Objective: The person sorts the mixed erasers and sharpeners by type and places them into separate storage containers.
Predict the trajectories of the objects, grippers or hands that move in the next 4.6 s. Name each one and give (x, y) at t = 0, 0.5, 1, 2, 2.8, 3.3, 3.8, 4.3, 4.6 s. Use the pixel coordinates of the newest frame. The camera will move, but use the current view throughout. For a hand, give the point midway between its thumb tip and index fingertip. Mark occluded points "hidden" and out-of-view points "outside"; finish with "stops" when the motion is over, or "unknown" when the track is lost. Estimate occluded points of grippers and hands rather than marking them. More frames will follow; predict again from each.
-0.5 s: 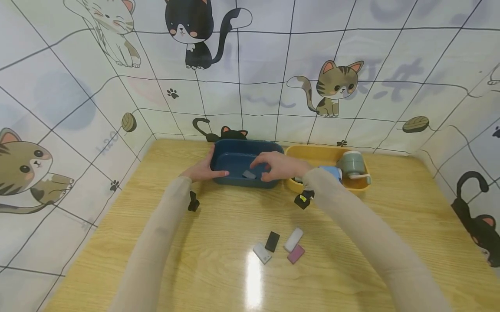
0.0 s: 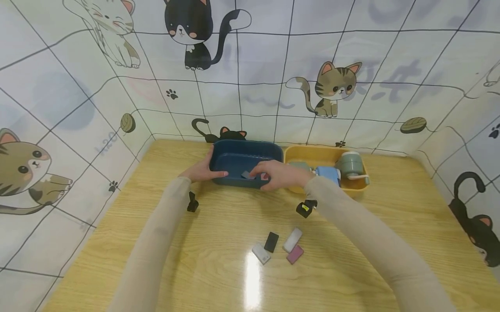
right hand: (257, 184) (259, 191) (264, 198) (271, 214) (273, 231) (274, 243) (273, 249) (271, 247) (271, 244)

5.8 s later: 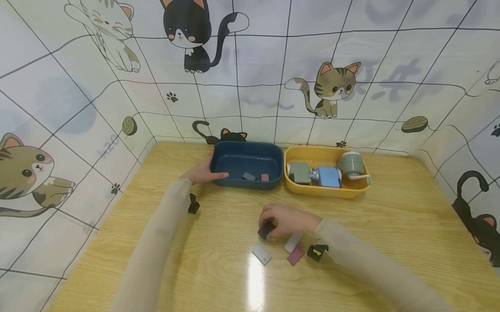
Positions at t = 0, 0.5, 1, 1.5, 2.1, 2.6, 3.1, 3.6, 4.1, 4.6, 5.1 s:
black eraser: (266, 230) (263, 220) (260, 211) (257, 204) (254, 196) (252, 189) (251, 181) (252, 172) (256, 162) stops
right hand: (266, 234) (262, 225) (260, 215) (256, 208) (254, 201) (251, 192) (251, 184) (253, 175) (256, 166) (262, 160) (264, 162)

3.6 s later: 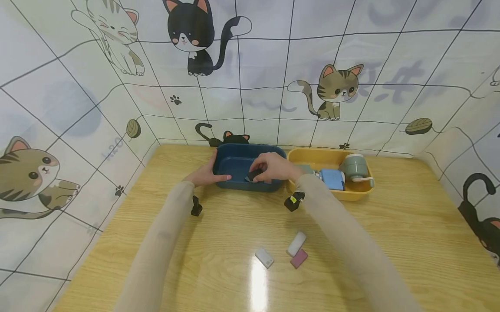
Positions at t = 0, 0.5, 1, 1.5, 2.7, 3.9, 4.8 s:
black eraser: (255, 174) (259, 164) stops
right hand: (256, 177) (258, 168) (265, 162) (266, 164) (266, 175) (272, 186) (274, 199)

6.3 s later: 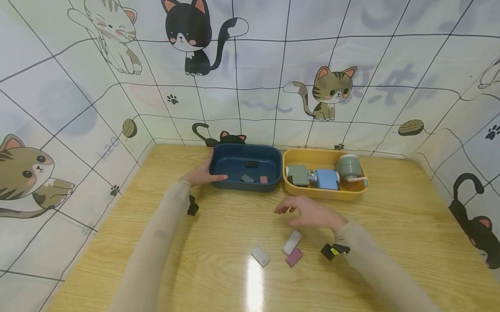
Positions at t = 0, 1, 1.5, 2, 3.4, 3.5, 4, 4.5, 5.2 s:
long white eraser: (292, 243) (292, 243) (292, 242) (290, 242) (282, 229) (281, 227) (273, 218) (267, 211) (262, 200)
right hand: (283, 219) (295, 239) (296, 243) (292, 244) (285, 231) (284, 229) (276, 219) (270, 213) (265, 201)

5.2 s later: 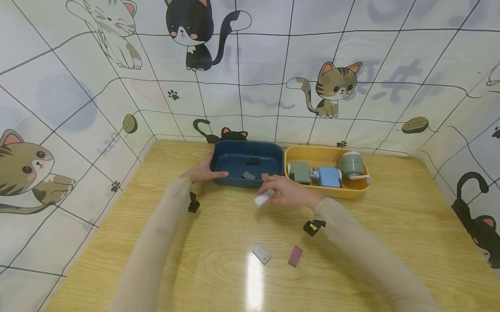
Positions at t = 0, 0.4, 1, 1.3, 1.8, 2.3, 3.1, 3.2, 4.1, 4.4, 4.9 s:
long white eraser: (264, 198) (262, 191) (257, 183) (255, 178) (255, 173) (254, 167) (254, 161) (254, 165) (256, 170) stops
right hand: (267, 198) (264, 193) (258, 184) (258, 179) (259, 174) (257, 168) (258, 161) (258, 161) (257, 163) (256, 164) (256, 169)

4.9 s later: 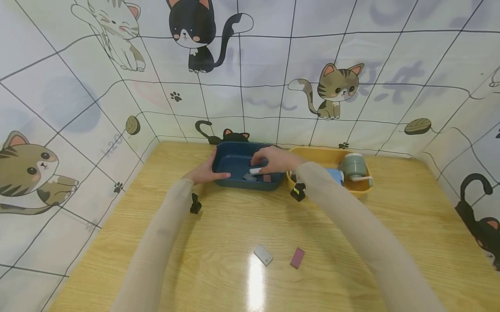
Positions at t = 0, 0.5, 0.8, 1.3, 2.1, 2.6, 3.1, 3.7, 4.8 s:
right hand: (258, 170) (260, 179) (263, 183) (267, 192) (273, 211) (277, 220) (281, 232) (289, 247) (299, 262)

